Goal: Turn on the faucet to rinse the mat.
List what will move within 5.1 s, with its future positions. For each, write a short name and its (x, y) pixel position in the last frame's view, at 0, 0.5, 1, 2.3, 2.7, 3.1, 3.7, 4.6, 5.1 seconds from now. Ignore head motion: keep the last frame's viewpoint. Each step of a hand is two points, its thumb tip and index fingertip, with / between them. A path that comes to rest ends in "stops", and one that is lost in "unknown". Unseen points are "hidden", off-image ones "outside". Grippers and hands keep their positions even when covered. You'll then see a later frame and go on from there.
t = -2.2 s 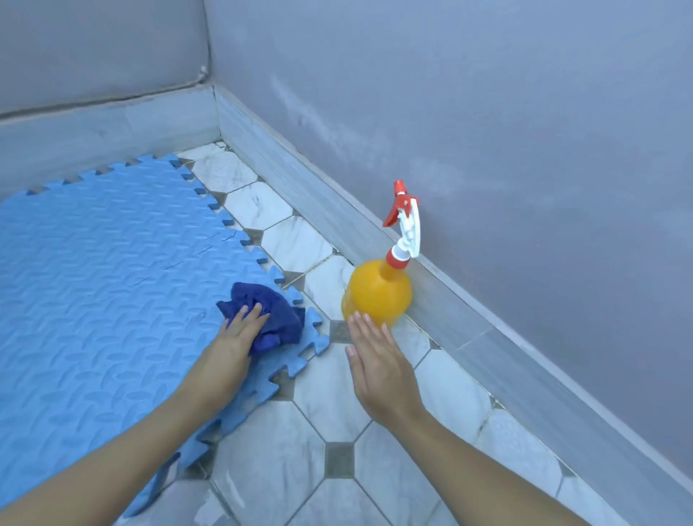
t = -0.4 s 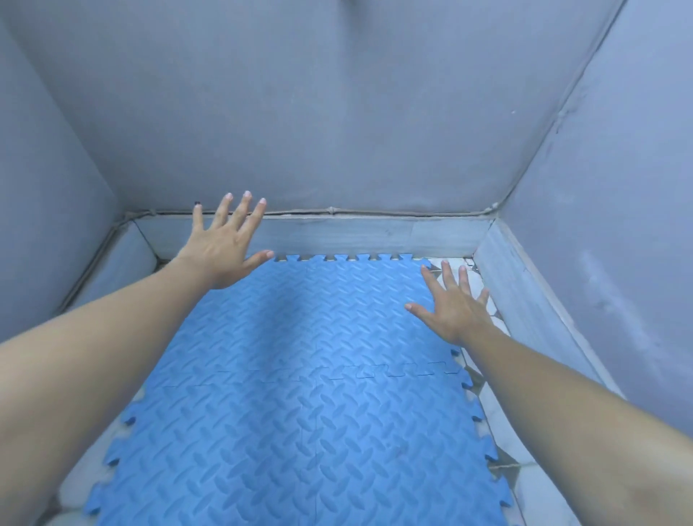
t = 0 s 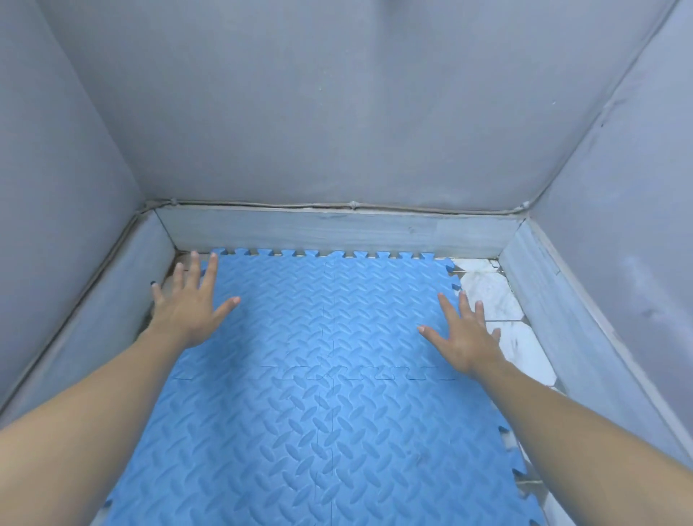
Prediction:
blue foam puzzle mat: (330, 385) (330, 385) (350, 320) (363, 211) (374, 223) (389, 230) (397, 240) (321, 295) (329, 278)
left hand: (238, 296)/(213, 254) (219, 321)/(163, 332) (189, 242)/(183, 269) (203, 144)/(191, 164) (226, 154)/(202, 166) (252, 172)/(236, 188) (232, 173)/(236, 185) (195, 201)/(173, 187) (195, 188)/(156, 176)
right hand: (420, 325)/(441, 294) (445, 332)/(477, 332) (534, 254)/(544, 283) outside outside (431, 121)/(473, 113) (260, 185)/(259, 140) (322, 191)/(336, 149) (274, 331)/(261, 284)

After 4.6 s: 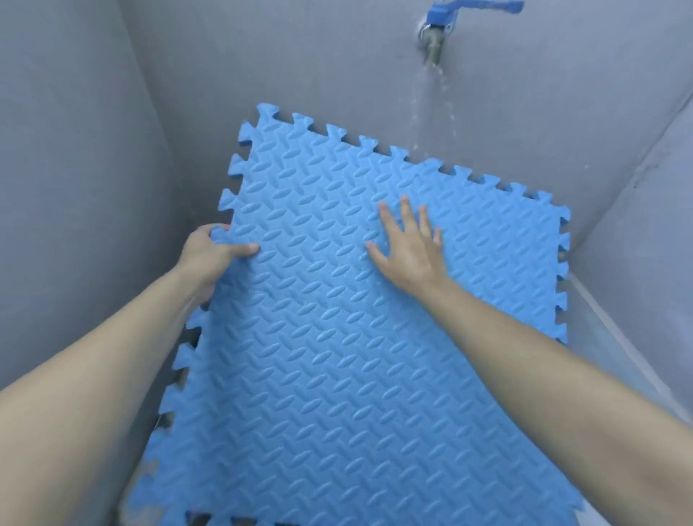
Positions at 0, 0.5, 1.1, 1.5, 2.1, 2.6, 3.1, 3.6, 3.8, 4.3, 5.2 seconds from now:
blue foam puzzle mat: (374, 342) (387, 323) (351, 325) (357, 330) (352, 328) (363, 313) (364, 322) (357, 334) (358, 335) (380, 316) (368, 356)
left hand: (262, 249)/(240, 236) (263, 238)/(228, 226) (259, 228)/(216, 216) (257, 240)/(215, 228) (252, 251)/(216, 237) (252, 252)/(214, 235) (249, 253)/(212, 235) (249, 249)/(211, 232) (250, 251)/(210, 236) (226, 247)/(214, 259) (211, 310)/(205, 344)
right hand: (372, 242)/(385, 204) (320, 373)/(310, 326) outside/(448, 477) (476, 376)/(468, 336) (443, 298)/(463, 266) (489, 89)/outside (479, 111)/(503, 5) (510, 326)/(540, 327) (518, 368)/(511, 397) (570, 300)/(561, 326) (530, 366)/(519, 382)

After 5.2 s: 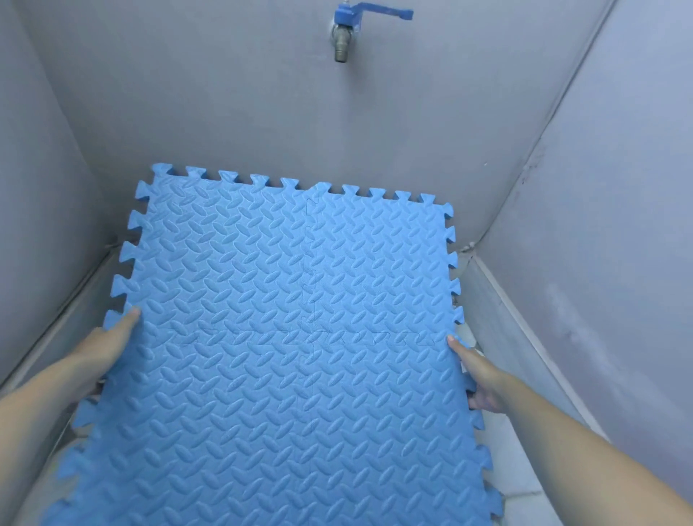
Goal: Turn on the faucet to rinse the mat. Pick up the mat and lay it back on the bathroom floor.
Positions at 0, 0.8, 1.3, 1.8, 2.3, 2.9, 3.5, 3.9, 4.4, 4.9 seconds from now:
blue foam puzzle mat: (298, 342) (302, 329) (324, 414) (303, 477) (277, 333) (134, 148) hidden hidden hidden hidden
left hand: (126, 305)/(123, 343) (108, 307)/(59, 318) (30, 314)/(0, 302) unknown
right hand: (442, 339)/(435, 355) (482, 323)/(498, 366) (579, 332)/(580, 353) (573, 375)/(596, 387) (578, 230)/(555, 272) (521, 66)/(452, 153) unknown

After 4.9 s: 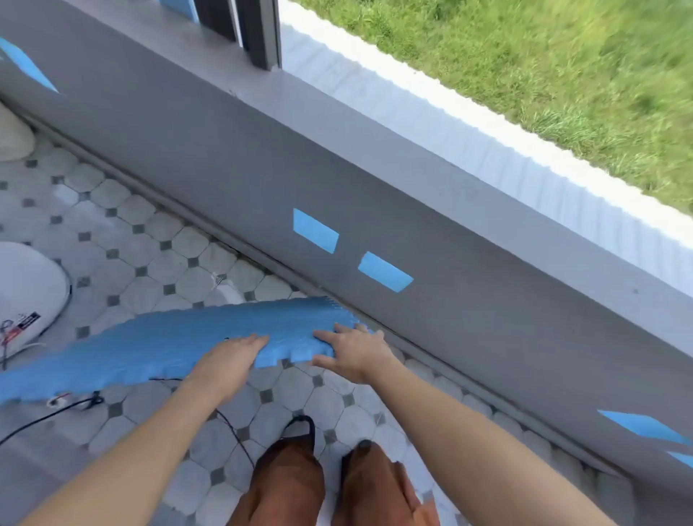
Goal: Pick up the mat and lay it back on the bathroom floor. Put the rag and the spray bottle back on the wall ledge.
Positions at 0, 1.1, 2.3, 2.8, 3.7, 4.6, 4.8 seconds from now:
blue foam puzzle mat: (179, 342) (212, 355) (259, 321) (259, 321) (259, 321) hidden hidden
left hand: (238, 356)/(268, 329) (277, 351)/(270, 325) (308, 347)/(289, 323) (351, 334)/(346, 298) outside outside outside
right hand: (310, 356)/(314, 331) (306, 323)/(294, 308) (328, 336)/(325, 313) (374, 341)/(382, 322) outside outside outside

